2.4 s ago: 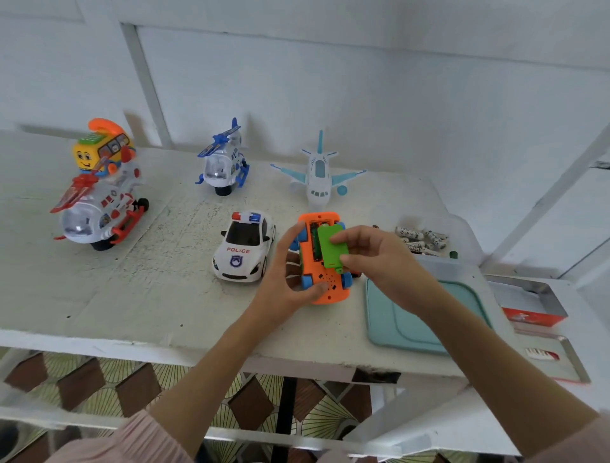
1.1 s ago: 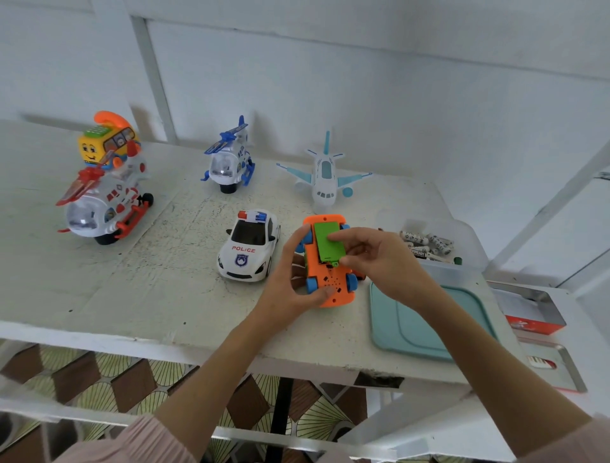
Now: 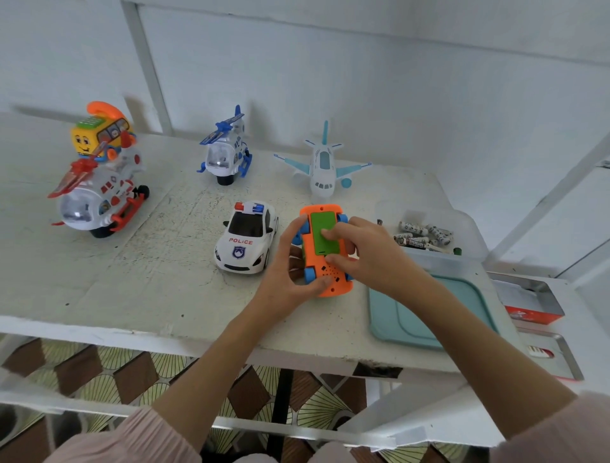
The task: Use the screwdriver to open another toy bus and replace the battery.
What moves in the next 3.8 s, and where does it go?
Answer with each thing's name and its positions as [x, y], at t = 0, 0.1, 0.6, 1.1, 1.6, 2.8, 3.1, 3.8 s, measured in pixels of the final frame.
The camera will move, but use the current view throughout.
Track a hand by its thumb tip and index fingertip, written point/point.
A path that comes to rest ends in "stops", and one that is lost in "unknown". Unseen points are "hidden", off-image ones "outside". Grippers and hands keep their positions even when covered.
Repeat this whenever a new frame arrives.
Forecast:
green and orange toy bus: [323, 251] [323, 251] [309, 209] [275, 183] [314, 202] [339, 236] stops
green battery cover: [324, 233] [324, 233] [308, 189] [272, 162] [310, 183] [339, 221] [340, 221] [352, 232]
red-handled screwdriver: hidden hidden [342, 262] [322, 258] [381, 217] [406, 258] [405, 259] [404, 270]
left hand: [332, 275]/[307, 216] [332, 275]/[307, 216] [320, 237]/[284, 170] [290, 214]/[250, 140] [324, 232]/[286, 167] [346, 264]/[332, 216] [347, 265]/[332, 215] [348, 271]/[338, 221]
right hand: [324, 251]/[319, 229] [326, 253]/[319, 229] [355, 228]/[351, 201] [331, 268]/[315, 252] [384, 229]/[378, 209] [413, 262]/[402, 256] [410, 264]/[403, 259] [395, 272]/[410, 272]

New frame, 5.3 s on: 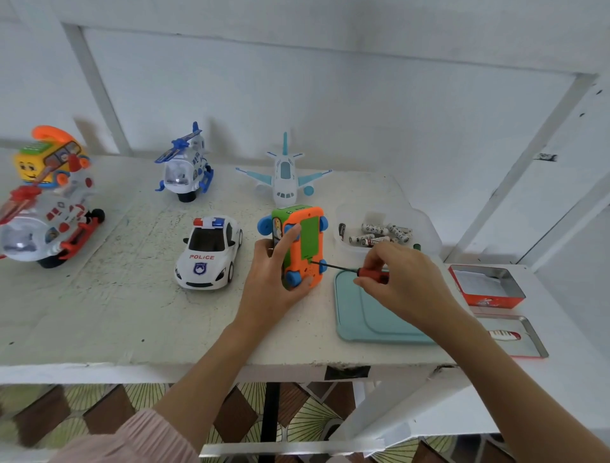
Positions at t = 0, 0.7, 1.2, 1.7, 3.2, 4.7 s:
green and orange toy bus: [298, 245] [298, 245] [298, 246] [298, 246] [295, 245] [219, 157]
green battery cover: [310, 238] [309, 238] [309, 238] [308, 236] [304, 235] [227, 145]
red-handled screwdriver: [358, 272] [358, 272] [358, 273] [359, 274] [356, 276] [313, 282]
left hand: [311, 276]/[294, 228] [312, 277]/[294, 229] [312, 277]/[293, 228] [311, 274]/[293, 227] [308, 273]/[285, 223] [248, 197]/[196, 136]
right hand: [354, 273]/[367, 268] [353, 285]/[364, 267] [355, 284]/[369, 274] [352, 278]/[368, 275] [357, 282]/[365, 272] [318, 279]/[314, 276]

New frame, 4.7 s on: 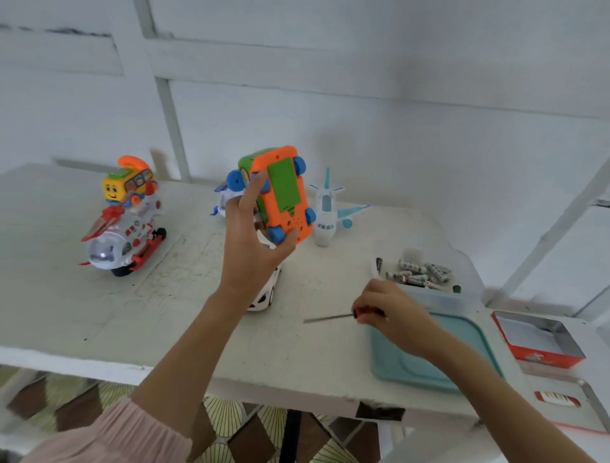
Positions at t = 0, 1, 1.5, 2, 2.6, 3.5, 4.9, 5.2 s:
green and orange toy bus: [276, 194] [248, 198] [122, 154] [28, 164] [12, 219] stops
green battery cover: [284, 184] [261, 191] hidden hidden hidden hidden hidden hidden
red-handled screwdriver: [351, 314] [320, 318] stops
left hand: [297, 230]/[260, 176] [259, 236]/[214, 166] [120, 184]/[69, 134] [0, 183]/outside outside outside outside [6, 176]/[10, 162]
right hand: [355, 311]/[350, 308] [251, 172]/[262, 141] [118, 117]/[132, 117] [28, 138]/[39, 146] [2, 189]/[23, 198] [3, 197]/[34, 199] [13, 161]/[26, 156] [70, 160]/[76, 155]

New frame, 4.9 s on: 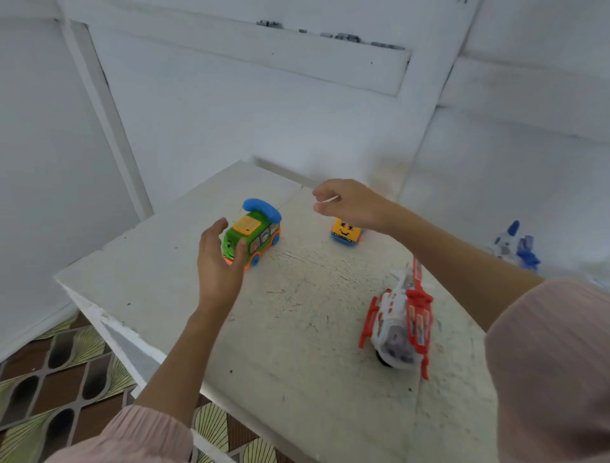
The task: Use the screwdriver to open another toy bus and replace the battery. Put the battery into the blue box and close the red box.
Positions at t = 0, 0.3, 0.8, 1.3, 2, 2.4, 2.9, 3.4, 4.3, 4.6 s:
left hand: [240, 240]/[224, 220] [365, 254]/[356, 227] outside outside outside outside outside outside outside outside
right hand: [313, 202]/[313, 191] [425, 240]/[416, 227] outside outside outside outside outside outside outside outside

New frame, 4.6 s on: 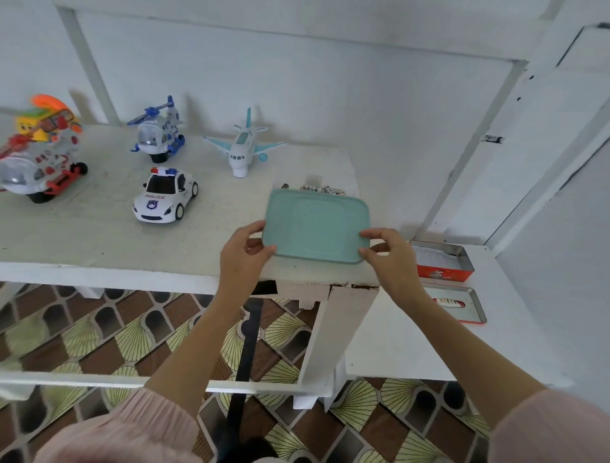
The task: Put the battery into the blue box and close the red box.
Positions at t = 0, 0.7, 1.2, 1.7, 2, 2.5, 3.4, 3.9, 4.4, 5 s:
teal plastic lid: [316, 226] [314, 175] [314, 181] [313, 185] [314, 186] [313, 186] [314, 189] [314, 192] stops
clear plastic box of batteries: [315, 188] [315, 188] [315, 188] [315, 188] [315, 188] [315, 188] [311, 210] [311, 214] stops
left hand: [274, 247]/[265, 221] [275, 185]/[273, 168] [275, 188]/[272, 176] [273, 195]/[270, 182] [271, 195]/[270, 185] [270, 190]/[272, 188] [276, 178]/[276, 169] [272, 182]/[275, 178] [278, 179]/[279, 176] [277, 176]/[287, 170]
right hand: [362, 247]/[362, 232] [356, 189]/[353, 178] [355, 190]/[353, 182] [355, 193]/[352, 187] [352, 193]/[351, 190] [354, 196]/[351, 193] [341, 182]/[348, 173] [351, 179]/[347, 184] [338, 182]/[340, 175] [331, 183]/[327, 174]

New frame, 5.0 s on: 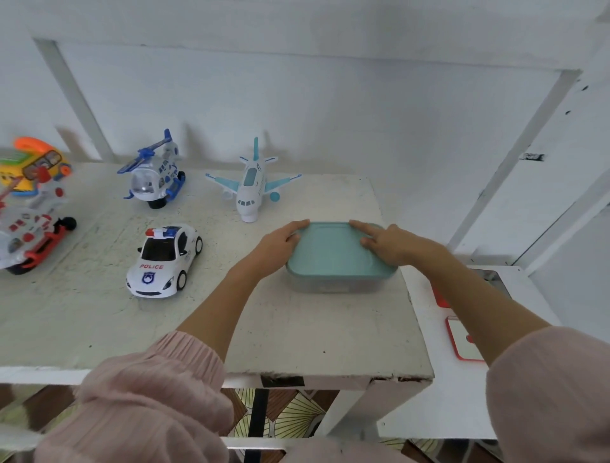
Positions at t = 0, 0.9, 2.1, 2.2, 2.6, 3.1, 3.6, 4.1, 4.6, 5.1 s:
teal plastic lid: [339, 250] [340, 250] [591, 252] [590, 251] [548, 253] [493, 266] [479, 273] [474, 279] stops
clear plastic box of batteries: [338, 284] [340, 284] [600, 288] [599, 285] [554, 277] [499, 285] hidden hidden hidden hidden
left hand: [295, 230]/[306, 219] [293, 242]/[294, 225] [541, 245]/[530, 226] [544, 242]/[535, 224] [515, 242]/[509, 227] [468, 259]/[462, 244] [456, 270]/[448, 256] [454, 277]/[442, 263] [459, 287]/[445, 262] [455, 287]/[443, 263]
right hand: [359, 234]/[352, 220] [386, 245]/[380, 232] outside outside [584, 257]/[576, 246] [522, 271]/[515, 259] [506, 279]/[499, 266] [501, 285]/[494, 273] [497, 290]/[491, 276] [499, 290]/[491, 278]

